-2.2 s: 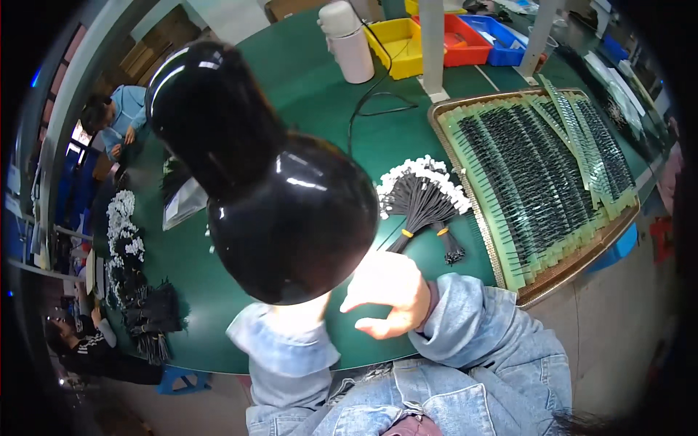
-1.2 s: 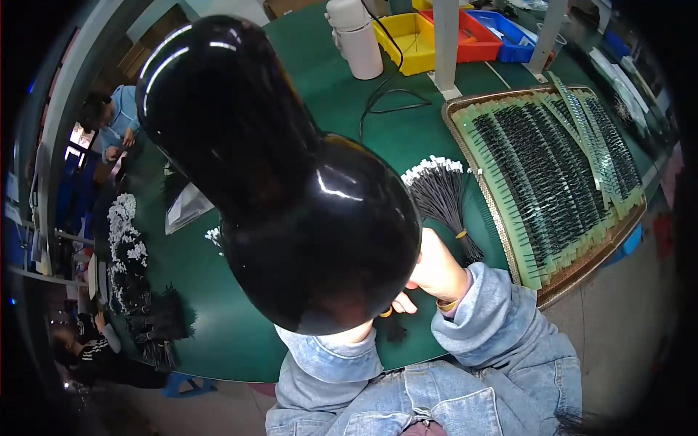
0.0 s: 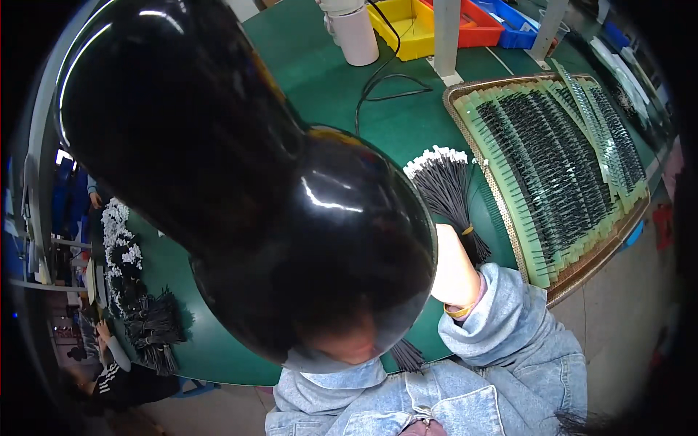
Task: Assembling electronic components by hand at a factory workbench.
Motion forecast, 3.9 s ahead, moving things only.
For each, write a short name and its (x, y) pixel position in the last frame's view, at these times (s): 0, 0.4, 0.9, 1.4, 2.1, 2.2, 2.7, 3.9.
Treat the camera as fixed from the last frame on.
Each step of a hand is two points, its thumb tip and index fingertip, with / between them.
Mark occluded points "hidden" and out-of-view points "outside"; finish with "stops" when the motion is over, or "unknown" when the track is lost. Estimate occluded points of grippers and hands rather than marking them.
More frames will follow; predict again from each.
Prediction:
bundle of black wires with white connectors: (405, 353) (405, 358) (401, 360) (399, 362) (397, 361) (398, 360) (391, 365) hidden
left hand: (366, 289)/(360, 262) (365, 291)/(368, 272) (367, 287)/(370, 266) (365, 287)/(374, 271) (357, 293)/(369, 276) (352, 282)/(364, 268) (364, 288)/(364, 260) (348, 283)/(357, 271)
right hand: (383, 267)/(374, 237) (380, 268)/(379, 227) (381, 272)/(375, 243) (383, 269)/(373, 243) (386, 259)/(377, 242) (385, 263)/(377, 244) (384, 267)/(382, 258) (379, 282)/(373, 272)

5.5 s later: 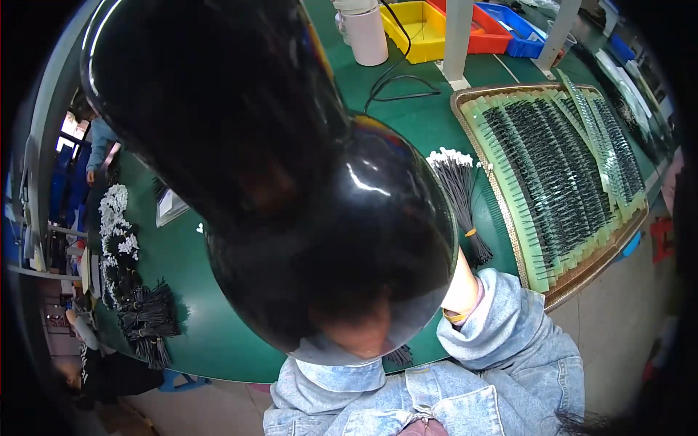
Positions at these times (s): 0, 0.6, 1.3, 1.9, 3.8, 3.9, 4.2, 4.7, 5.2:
bundle of black wires with white connectors: (399, 354) (399, 357) (400, 357) (401, 354) (370, 316) (370, 316) (369, 312) (376, 322) (393, 343)
right hand: (381, 270)/(379, 251) (384, 270)/(376, 251) (383, 270)/(378, 253) (385, 267)/(376, 246) (379, 279)/(374, 265) (381, 273)/(376, 259) (370, 277)/(363, 261) (382, 271)/(369, 253) (382, 266)/(369, 248)

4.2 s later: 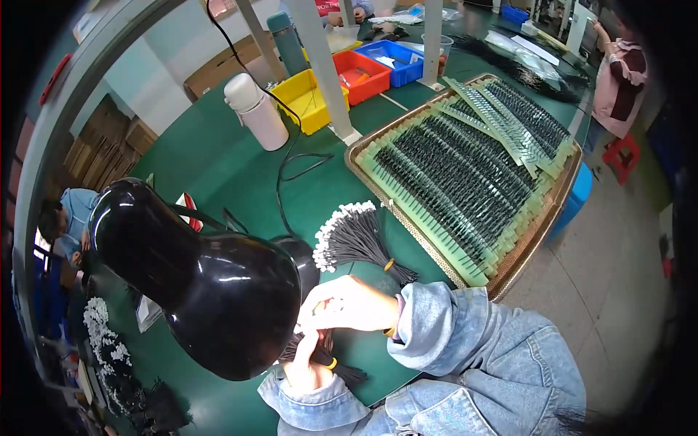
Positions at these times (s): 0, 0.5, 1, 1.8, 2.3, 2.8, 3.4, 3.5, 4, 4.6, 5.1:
bundle of black wires with white connectors: (324, 358) (333, 364) (352, 377) (361, 377) (360, 372) (367, 376) (362, 373) (364, 375) (362, 383) (357, 387) (357, 391)
left hand: (308, 337)/(303, 324) (305, 333)/(299, 323) (310, 339)/(309, 333) (318, 340)/(301, 324) (318, 336)/(297, 327) (315, 341)/(298, 328) (328, 338)/(303, 316) (325, 339)/(302, 318) (323, 328)/(320, 315) (316, 331)/(311, 312) (312, 333)/(312, 315)
right hand: (310, 329)/(303, 318) (315, 321)/(302, 311) (314, 317)/(301, 307) (317, 312)/(310, 306) (314, 310)/(307, 309) (316, 312)/(312, 308) (321, 328)/(313, 318) (319, 325)/(312, 312) (315, 315)/(305, 298) stops

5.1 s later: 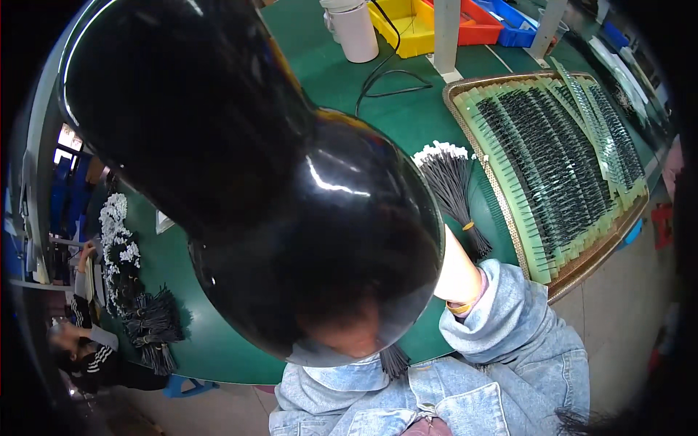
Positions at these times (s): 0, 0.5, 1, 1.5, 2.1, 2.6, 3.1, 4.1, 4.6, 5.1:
left hand: (360, 278)/(363, 256) (360, 281)/(361, 257) (365, 281)/(360, 254) (371, 281)/(360, 252) (365, 289)/(359, 257) (357, 287)/(343, 260) (365, 282)/(349, 257) (367, 282)/(346, 257) (359, 293)/(339, 267) (368, 294)/(351, 262)
right hand: (380, 258)/(369, 240) (377, 262)/(373, 247) (379, 267)/(373, 253) (379, 273)/(373, 261) (377, 268)/(377, 255) (379, 273)/(383, 257) (381, 276)/(372, 263) (380, 274)/(374, 262) (383, 283)/(373, 273) (380, 280)/(373, 271)

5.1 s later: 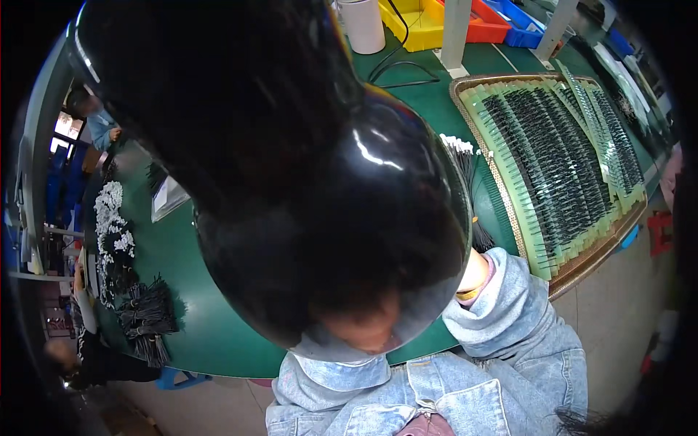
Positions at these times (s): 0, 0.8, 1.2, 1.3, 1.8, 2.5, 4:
left hand: (370, 287)/(354, 253) (361, 280)/(348, 257) (359, 277)/(348, 266) (361, 277)/(350, 268) (363, 280)/(346, 253) (367, 272)/(340, 251) (363, 282)/(357, 260)
right hand: (384, 272)/(378, 263) (388, 266)/(376, 252) (387, 256)/(373, 243) (387, 255)/(373, 243) (387, 273)/(377, 261) (393, 276)/(379, 275) (384, 265)/(374, 249)

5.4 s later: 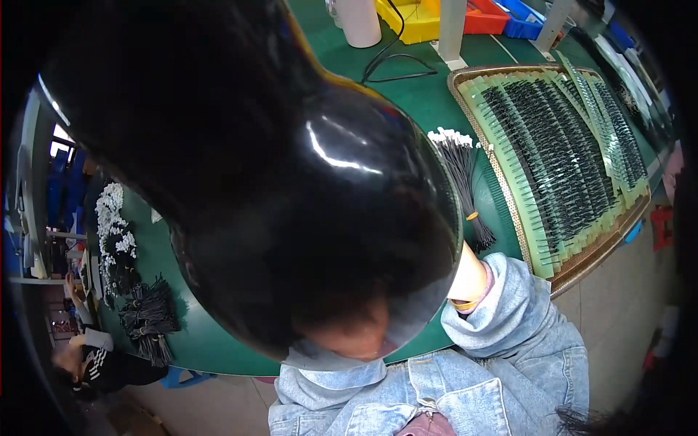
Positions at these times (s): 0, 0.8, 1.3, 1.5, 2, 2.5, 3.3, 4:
left hand: (366, 274)/(350, 246) (368, 274)/(354, 250) (359, 269)/(351, 251) (375, 278)/(361, 243) (363, 278)/(344, 245) (348, 278)/(332, 256) (356, 276)/(348, 264) (351, 274)/(329, 257)

